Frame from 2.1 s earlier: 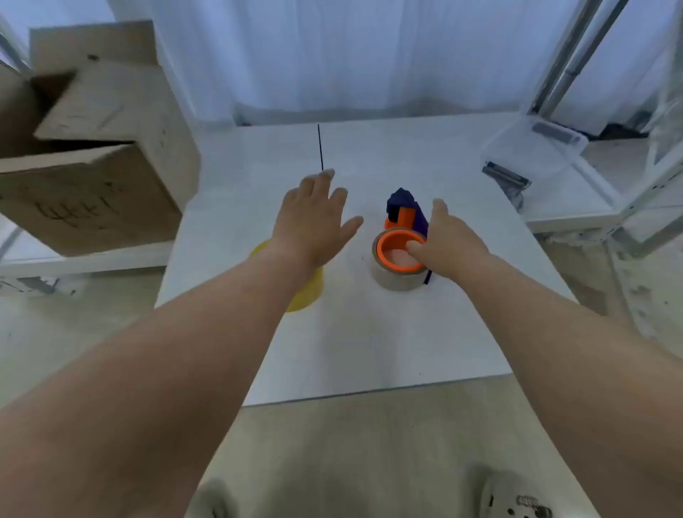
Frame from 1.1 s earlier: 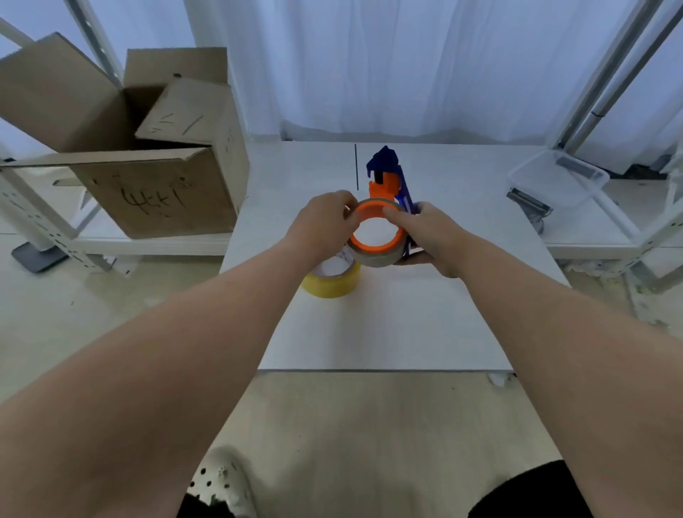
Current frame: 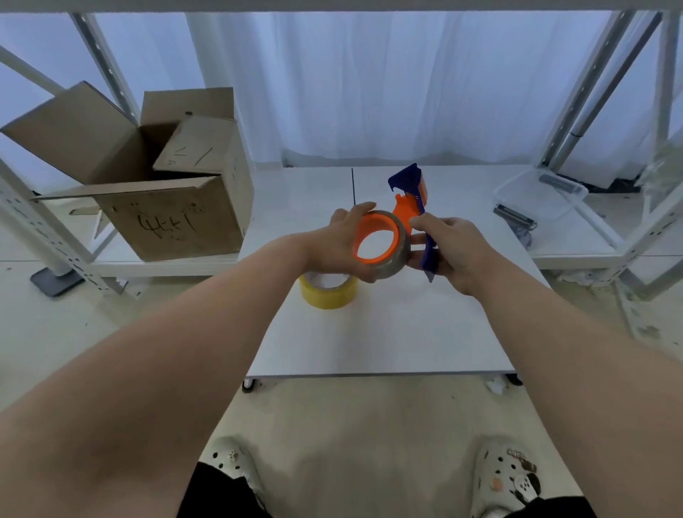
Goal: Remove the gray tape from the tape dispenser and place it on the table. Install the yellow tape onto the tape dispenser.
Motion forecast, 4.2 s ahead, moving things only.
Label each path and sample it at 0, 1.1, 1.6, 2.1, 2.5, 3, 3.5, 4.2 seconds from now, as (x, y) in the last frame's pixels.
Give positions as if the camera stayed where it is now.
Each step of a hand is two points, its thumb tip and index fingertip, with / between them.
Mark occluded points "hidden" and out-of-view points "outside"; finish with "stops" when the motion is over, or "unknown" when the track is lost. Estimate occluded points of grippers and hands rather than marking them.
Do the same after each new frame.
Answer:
orange and blue tape dispenser: (411, 208) (429, 208) (457, 226) (466, 256) (451, 257) (398, 253) (407, 219) (426, 202)
gray tape roll: (380, 245) (387, 224) (368, 229) (405, 246) (400, 250) (382, 260) stops
yellow tape roll: (328, 285) (328, 285) (328, 285) (328, 285) (328, 285) (331, 277) (324, 240) (371, 248)
left hand: (379, 279)/(377, 206) (399, 255)/(373, 198) (381, 251)/(343, 215) (409, 266)/(377, 238) (399, 268)/(369, 236) (320, 276)/(291, 261) (301, 236)/(301, 222) (372, 210)/(357, 208)
right hand: (404, 223)/(412, 222) (414, 220)/(424, 209) (456, 220)/(468, 214) (463, 242)/(466, 248) (453, 244)/(454, 249) (394, 246)/(399, 248) (404, 226)/(418, 211) (421, 231)/(436, 199)

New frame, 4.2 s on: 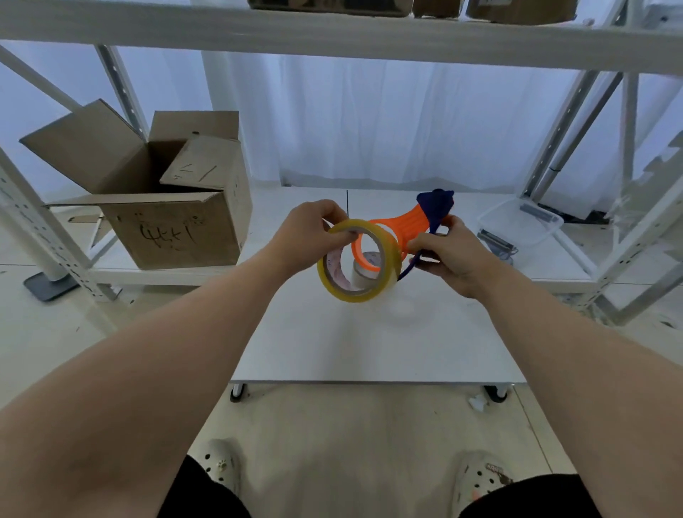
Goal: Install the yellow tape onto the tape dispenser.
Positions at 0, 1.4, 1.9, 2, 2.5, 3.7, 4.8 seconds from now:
orange and blue tape dispenser: (411, 223) (385, 224) (389, 208) (390, 203) (383, 209) (374, 208) (370, 198)
yellow tape roll: (359, 261) (342, 249) (357, 250) (353, 244) (349, 244) (347, 253) (341, 241)
left hand: (362, 228)/(348, 226) (341, 225)/(320, 227) (360, 201)/(354, 231) (357, 189)/(347, 222) (365, 211)/(351, 220) (358, 210)/(341, 219) (353, 192)/(347, 209)
right hand: (406, 249)/(420, 221) (373, 231)/(389, 214) (381, 229)/(388, 203) (381, 226)/(387, 199) (382, 230)/(379, 218) (382, 195)/(382, 203) (379, 178)/(378, 202)

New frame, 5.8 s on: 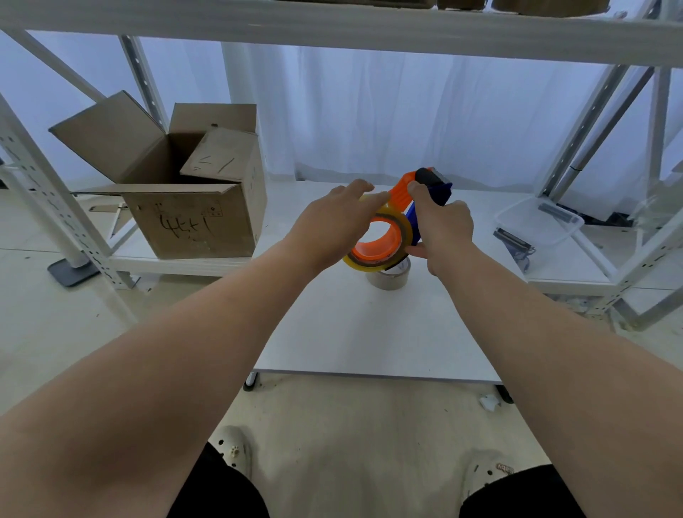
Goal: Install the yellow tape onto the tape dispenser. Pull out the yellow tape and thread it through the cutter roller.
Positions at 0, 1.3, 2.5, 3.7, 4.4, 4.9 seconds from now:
orange and blue tape dispenser: (406, 200) (390, 176) (392, 191) (387, 196) (374, 244) (377, 253)
yellow tape roll: (377, 238) (359, 208) (360, 227) (356, 232) (348, 239) (365, 235)
left hand: (372, 216)/(390, 182) (371, 174)/(343, 187) (366, 181)/(352, 207) (362, 197)/(351, 209) (370, 199)/(360, 216) (379, 205)/(379, 213)
right hand: (415, 182)/(437, 200) (393, 169)/(405, 175) (400, 172)/(407, 178) (397, 179)/(404, 182) (368, 228)/(367, 209) (394, 215)/(386, 206)

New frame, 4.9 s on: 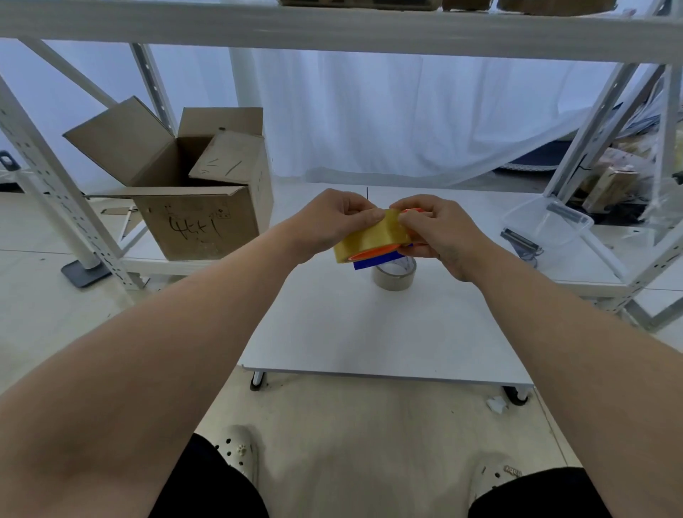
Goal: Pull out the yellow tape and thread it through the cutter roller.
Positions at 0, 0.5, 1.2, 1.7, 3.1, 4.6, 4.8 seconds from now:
orange and blue tape dispenser: (382, 254) (373, 265) (372, 282) (372, 283) (372, 276) (368, 271) (371, 264)
yellow tape roll: (370, 236) (363, 246) (362, 262) (362, 263) (362, 255) (355, 250) (357, 245)
left hand: (384, 207)/(384, 214) (369, 220)/(374, 228) (368, 238)/(372, 245) (369, 238)/(372, 241) (372, 231)/(374, 233) (364, 223)/(367, 226) (367, 218)/(369, 222)
right hand: (400, 216)/(391, 207) (385, 230)/(376, 222) (381, 239)/(375, 239) (395, 243)/(379, 242) (385, 230)/(384, 234) (377, 240)/(381, 230) (393, 241)/(386, 226)

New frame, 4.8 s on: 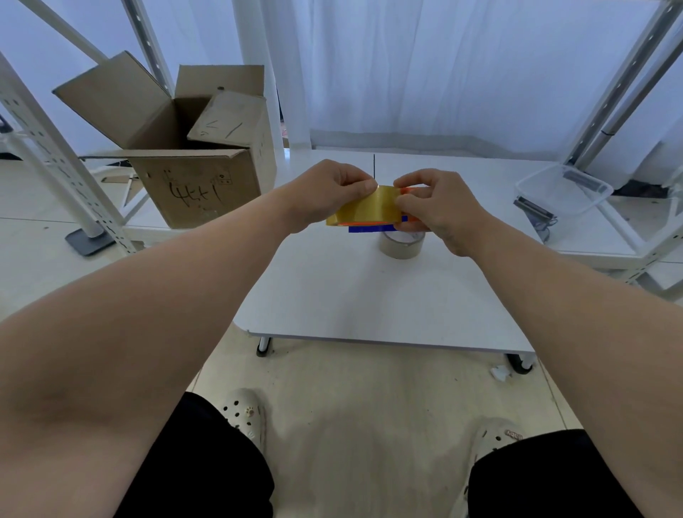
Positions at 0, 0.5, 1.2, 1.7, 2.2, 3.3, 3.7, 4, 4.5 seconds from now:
orange and blue tape dispenser: (379, 228) (378, 229) (377, 230) (376, 216) (376, 217) (378, 214) (379, 216) (376, 223) (376, 224)
yellow tape roll: (365, 207) (364, 207) (361, 205) (363, 196) (364, 194) (368, 185) (367, 191) (363, 194) (369, 198)
left hand: (376, 177)/(378, 183) (374, 173)/(377, 182) (369, 171)/(375, 182) (368, 168)/(375, 179) (367, 158)/(368, 168) (383, 207)/(368, 167) (376, 215)/(367, 174) (375, 217)/(365, 179) (378, 222)/(368, 181)
right hand: (403, 203)/(396, 188) (398, 206)/(393, 186) (382, 197)/(379, 182) (395, 196)/(380, 175) (388, 191)/(387, 165) (388, 198)/(384, 163) (393, 205)/(383, 171) (382, 202)/(381, 176) (397, 205)/(383, 181)

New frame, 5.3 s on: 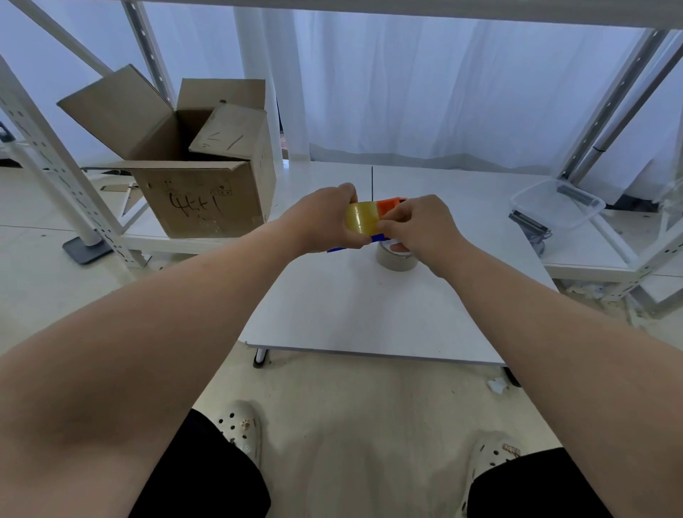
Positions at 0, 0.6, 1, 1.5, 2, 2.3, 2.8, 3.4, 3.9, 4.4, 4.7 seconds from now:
orange and blue tape dispenser: (382, 219) (391, 208) (382, 222) (383, 231) (384, 210) (390, 195) (391, 198) (400, 198) (407, 206) (394, 225) (394, 237)
yellow tape roll: (361, 219) (368, 218) (362, 219) (366, 218) (369, 223) (374, 214) (365, 213) (363, 208) (373, 214) (356, 259) (357, 269)
left hand: (371, 243)/(357, 207) (380, 244)/(366, 207) (374, 242)/(360, 207) (377, 240)/(365, 203) (376, 245)/(366, 208) (383, 236)/(371, 197) (372, 233)/(358, 199) (369, 233)/(356, 196) (386, 238)/(366, 199) (397, 238)/(383, 193) (399, 232)/(386, 197)
right hand: (379, 223)/(380, 224) (389, 226)/(394, 227) (377, 217)/(385, 214) (390, 205)/(388, 214) (394, 224)/(394, 231) (398, 212)/(403, 215) (378, 203)/(388, 202) (413, 187)/(416, 194) (426, 184)/(427, 191) (398, 193)/(397, 194) (393, 204)/(392, 207)

